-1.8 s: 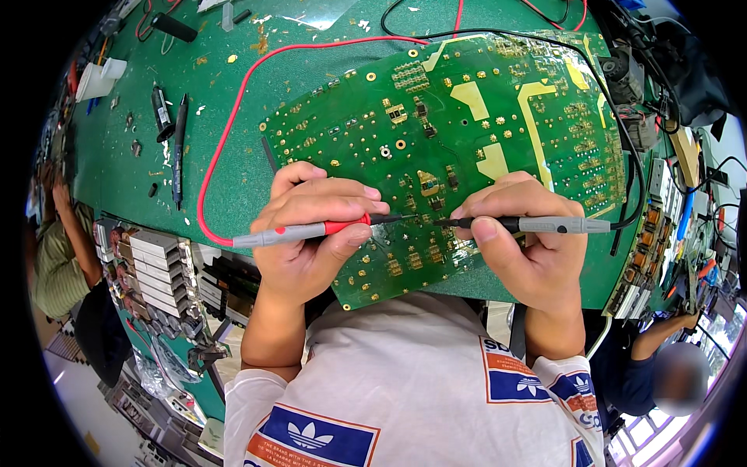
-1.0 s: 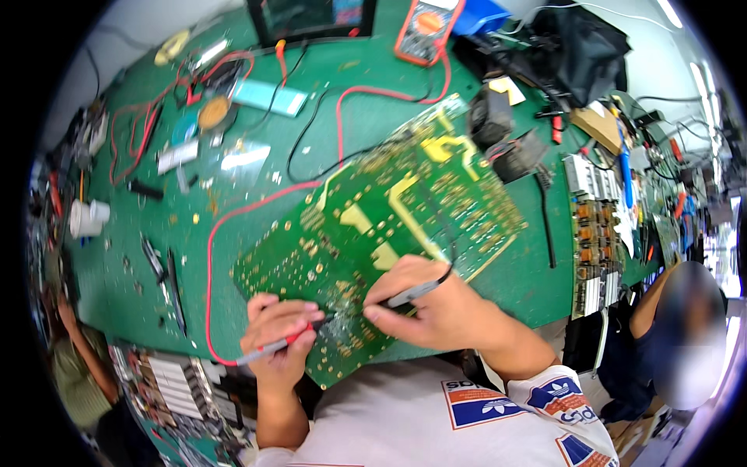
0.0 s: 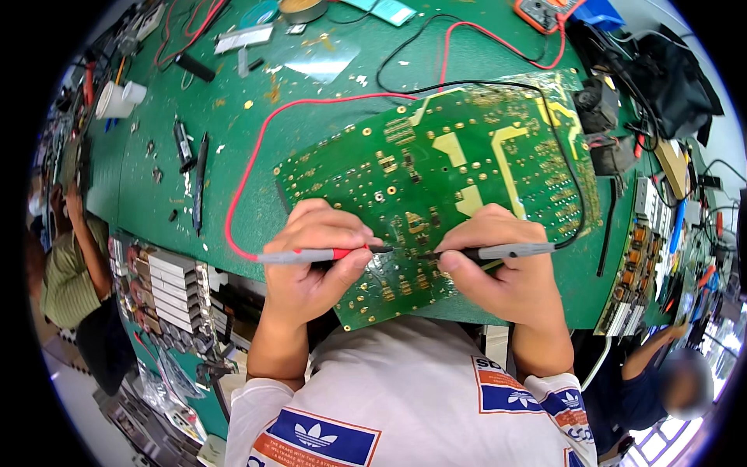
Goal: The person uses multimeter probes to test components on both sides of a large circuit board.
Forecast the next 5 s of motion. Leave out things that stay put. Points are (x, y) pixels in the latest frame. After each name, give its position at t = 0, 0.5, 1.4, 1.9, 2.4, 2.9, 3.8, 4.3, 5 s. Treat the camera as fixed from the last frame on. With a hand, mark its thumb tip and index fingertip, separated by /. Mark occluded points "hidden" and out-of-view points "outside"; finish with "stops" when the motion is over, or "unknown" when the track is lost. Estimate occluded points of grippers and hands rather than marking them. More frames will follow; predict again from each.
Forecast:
red multimeter probe: (321, 255) (307, 237) (310, 235) (310, 240) (294, 220) (299, 224) (229, 246) stops
black multimeter probe: (496, 251) (502, 240) (492, 242) (469, 267) (433, 235) (497, 229) (632, 209) (629, 204) (602, 205)
left hand: (365, 248)/(357, 235) (359, 227)/(345, 214) (362, 226)/(347, 211) (350, 226)/(343, 217) (335, 212)/(326, 205) (331, 212)/(329, 205) (211, 236)/(243, 245) (220, 231)/(249, 246) (220, 236)/(251, 244)
right hand: (447, 256)/(450, 251) (450, 241)/(455, 226) (439, 244)/(445, 224) (426, 253)/(435, 238) (414, 243)/(425, 232) (455, 236)/(462, 227) (635, 193)/(608, 176) (631, 190)/(602, 174) (587, 215)/(574, 202)

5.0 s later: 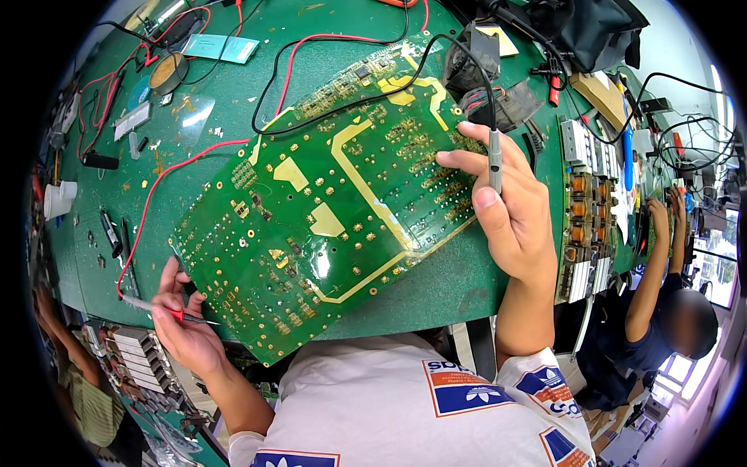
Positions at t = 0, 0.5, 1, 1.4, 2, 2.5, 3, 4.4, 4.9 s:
black multimeter probe: (495, 173) (470, 193) (461, 207) (468, 208) (486, 202) (509, 183) (517, 177) (578, 206) (571, 205)
left hand: (151, 305)/(178, 305) (153, 306)/(179, 308) (156, 306)/(181, 309) (157, 305)/(185, 307) (158, 304)/(187, 305) (156, 304)/(186, 307) (157, 305)/(182, 305) (162, 306)/(190, 309) (167, 308)/(196, 312)
right hand: (474, 192)/(462, 180) (451, 218)/(442, 192) (440, 228)/(435, 204) (443, 227)/(457, 228) (465, 208)/(477, 221) (495, 180)/(492, 201) (509, 164)/(492, 180) (601, 209)/(551, 186) (591, 204)/(544, 202)

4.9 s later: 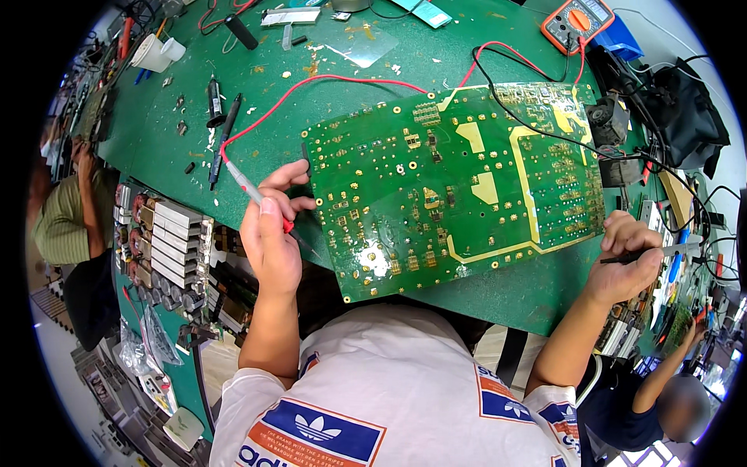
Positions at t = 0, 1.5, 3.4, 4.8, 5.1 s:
large green circuit board: (461, 184) (467, 179) (478, 176) (471, 168) (471, 168)
red multimeter probe: (261, 201) (314, 297) (258, 275) (263, 241) (231, 216)
black multimeter probe: (648, 253) (625, 230) (657, 224) (660, 226) (675, 231)
left hand: (262, 197)/(287, 217) (301, 279)/(312, 298) (224, 225)/(253, 259) (255, 229)/(274, 222) (225, 204)/(247, 180)
right hand: (662, 256)/(629, 247) (624, 203)/(610, 227) (677, 214)/(651, 228) (657, 202)/(649, 186) (686, 230)/(671, 206)

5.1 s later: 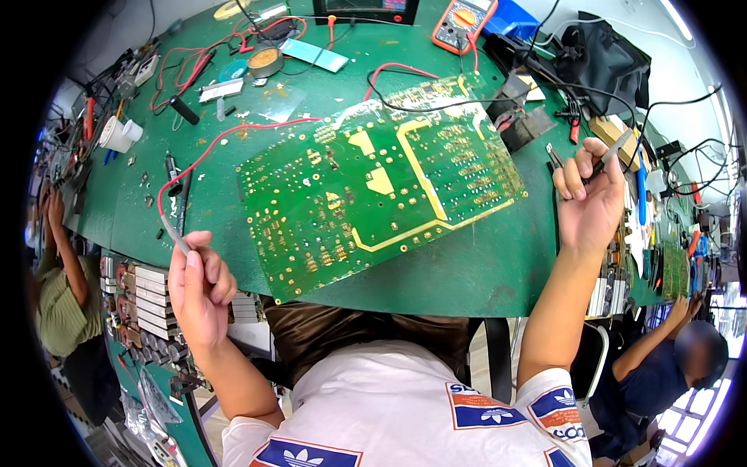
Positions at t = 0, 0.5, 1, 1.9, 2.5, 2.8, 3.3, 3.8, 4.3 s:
large green circuit board: (381, 179) (381, 179) (381, 179) (376, 182) (354, 126) (350, 130) (377, 217) (392, 226) (390, 236)
red multimeter probe: (190, 255) (187, 166) (180, 165) (205, 175) stops
black multimeter probe: (603, 160) (263, 192) (187, 192) (199, 197) stops
left hand: (188, 251)/(203, 231) (196, 162)/(235, 150) (182, 155)/(182, 173) (243, 179)/(243, 181) (182, 123)/(190, 122) (171, 160)/(172, 143) (191, 285)/(178, 254) (196, 284)/(180, 264) (215, 305)/(194, 284)
right hand: (616, 155)/(588, 139) (272, 217)/(288, 208) (483, 168)/(480, 154) (486, 95)/(468, 73) (532, 81)/(536, 54) (553, 115)/(566, 92) (568, 213)/(591, 197) (566, 232)/(590, 191) (462, 288)/(451, 243)

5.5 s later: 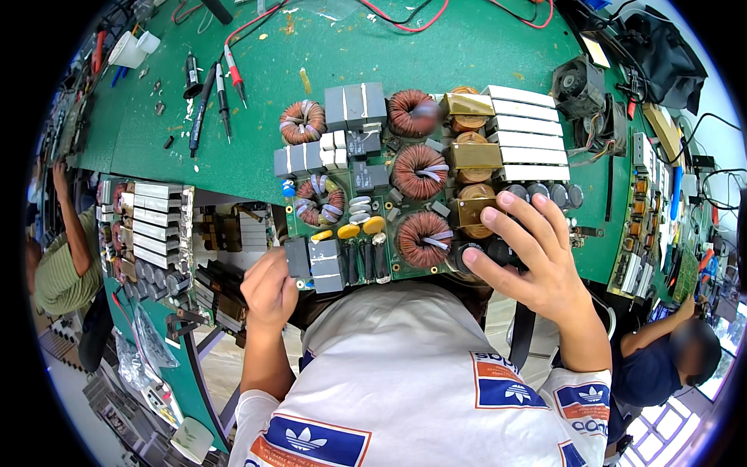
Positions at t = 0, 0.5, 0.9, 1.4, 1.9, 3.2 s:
left hand: (299, 266)/(288, 258) (312, 306)/(311, 268) (305, 297)/(310, 250) (301, 294)/(302, 259) (296, 297)/(288, 250) (329, 308)/(334, 262)
right hand: (496, 261)/(471, 253) (516, 273)/(548, 229) (481, 284)/(511, 239) (475, 279)/(514, 217) (500, 261)/(546, 207) (517, 244)/(542, 197)

